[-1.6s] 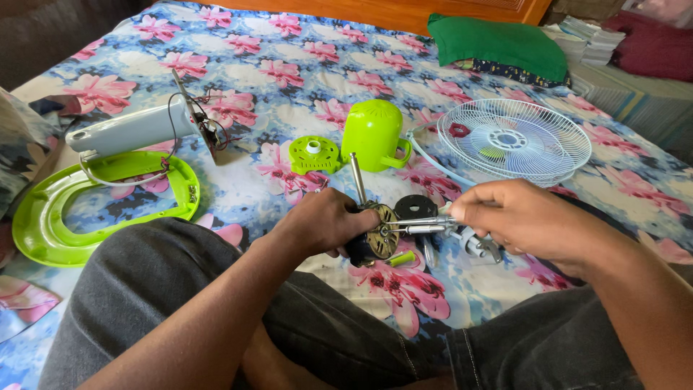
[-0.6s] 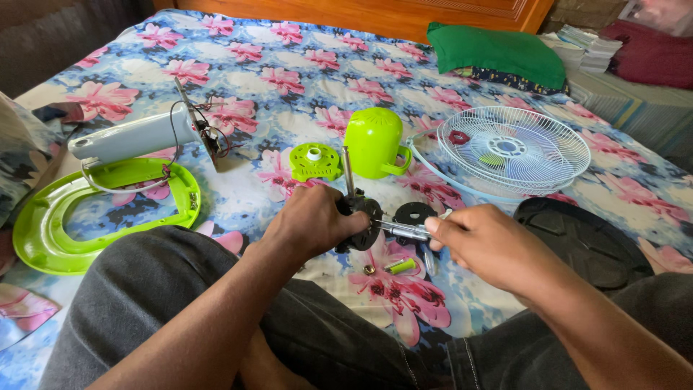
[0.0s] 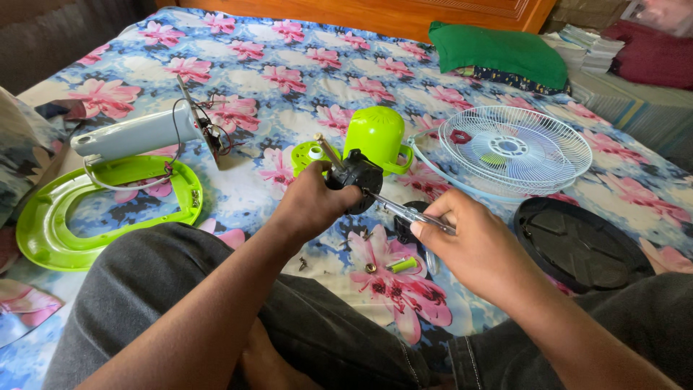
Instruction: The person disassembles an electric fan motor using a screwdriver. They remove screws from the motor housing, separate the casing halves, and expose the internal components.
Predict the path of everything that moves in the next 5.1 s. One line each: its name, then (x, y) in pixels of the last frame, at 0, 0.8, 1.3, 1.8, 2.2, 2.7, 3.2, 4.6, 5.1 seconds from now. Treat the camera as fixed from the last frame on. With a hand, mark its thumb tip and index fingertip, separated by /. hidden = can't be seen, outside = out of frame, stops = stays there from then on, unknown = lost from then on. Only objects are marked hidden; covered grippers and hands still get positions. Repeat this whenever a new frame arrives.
black fan motor assembly with shaft and wires: (356, 180) (349, 156) (350, 157) (349, 157) (348, 157) (350, 157) (349, 149) (351, 156) (355, 155)
clear-handled screwdriver: (413, 214) (401, 207) (402, 205) (401, 203) (405, 199) (408, 197) (402, 200) (395, 218) (396, 222)
left hand: (357, 192)/(329, 169) (357, 184)/(342, 136) (357, 174)/(348, 144) (354, 171)/(348, 144) (352, 170)/(348, 145) (354, 175)/(350, 144) (356, 177)/(354, 145) (357, 184)/(355, 152) (361, 185)/(360, 148)
right hand: (415, 227)/(431, 222) (401, 221)/(410, 226) (407, 220)/(406, 223) (407, 221)/(409, 214) (406, 219)/(413, 206) (420, 224)/(425, 201) (416, 215)/(407, 225) (406, 230)/(388, 239) (409, 219)/(391, 232)

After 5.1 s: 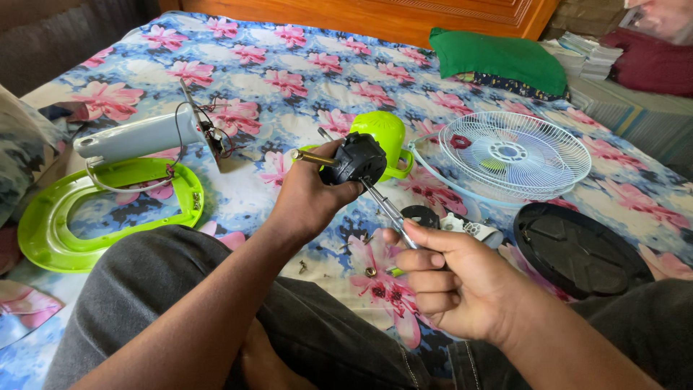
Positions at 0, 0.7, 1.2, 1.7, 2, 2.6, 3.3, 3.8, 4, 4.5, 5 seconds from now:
black fan motor assembly with shaft and wires: (357, 159) (362, 157) (328, 145) (333, 156) (343, 160) (344, 158) (372, 170) (374, 190) (373, 192) (376, 190) (375, 181)
clear-handled screwdriver: (397, 225) (394, 229) (445, 198) (453, 179) (426, 190) (423, 188) (440, 184) (436, 192) (425, 195) stops
left hand: (363, 189)/(362, 152) (367, 188)/(364, 151) (301, 144)/(342, 153) (327, 152)/(357, 167) (335, 155)/(364, 176) (348, 164)/(372, 177) (358, 157)/(394, 203) (348, 177)/(398, 195) (335, 167)/(397, 194) (350, 164)/(405, 197) (343, 154)/(402, 185)
right hand: (410, 223)/(392, 236) (403, 230)/(394, 252) (436, 212)/(425, 229) (425, 195)/(419, 184) (398, 207)/(403, 198) (402, 195)/(392, 203) (409, 194)/(408, 192) (407, 200)/(403, 206) (401, 206)/(396, 211) (397, 205)/(394, 213) (393, 205)/(392, 211)

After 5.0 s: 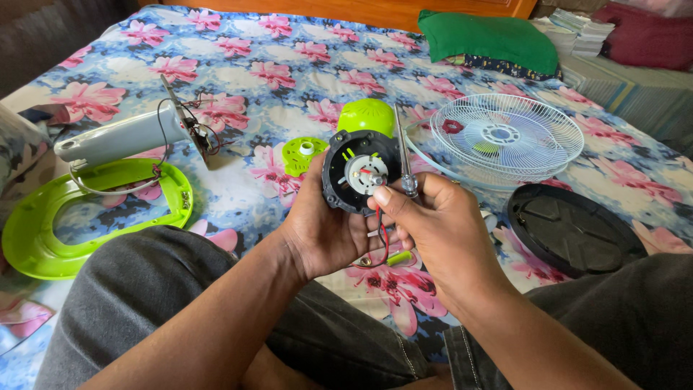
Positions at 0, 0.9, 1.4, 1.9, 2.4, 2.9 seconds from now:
black fan motor assembly with shaft and wires: (363, 171) (362, 177) (282, 139) (245, 125) (166, 115) (131, 133)
clear-handled screwdriver: (408, 182) (402, 186) (373, 219) (356, 243) (372, 236) (407, 252)
left hand: (328, 145)/(390, 173) (330, 160)/(379, 172) (261, 138)/(308, 123) (224, 122)/(262, 103) (145, 109)/(190, 89) (120, 131)/(147, 102)
right hand: (381, 194)/(381, 201) (379, 201)/(373, 214) (351, 232)/(356, 245) (349, 262)/(355, 252) (361, 243)/(360, 240) (401, 268)/(407, 272)

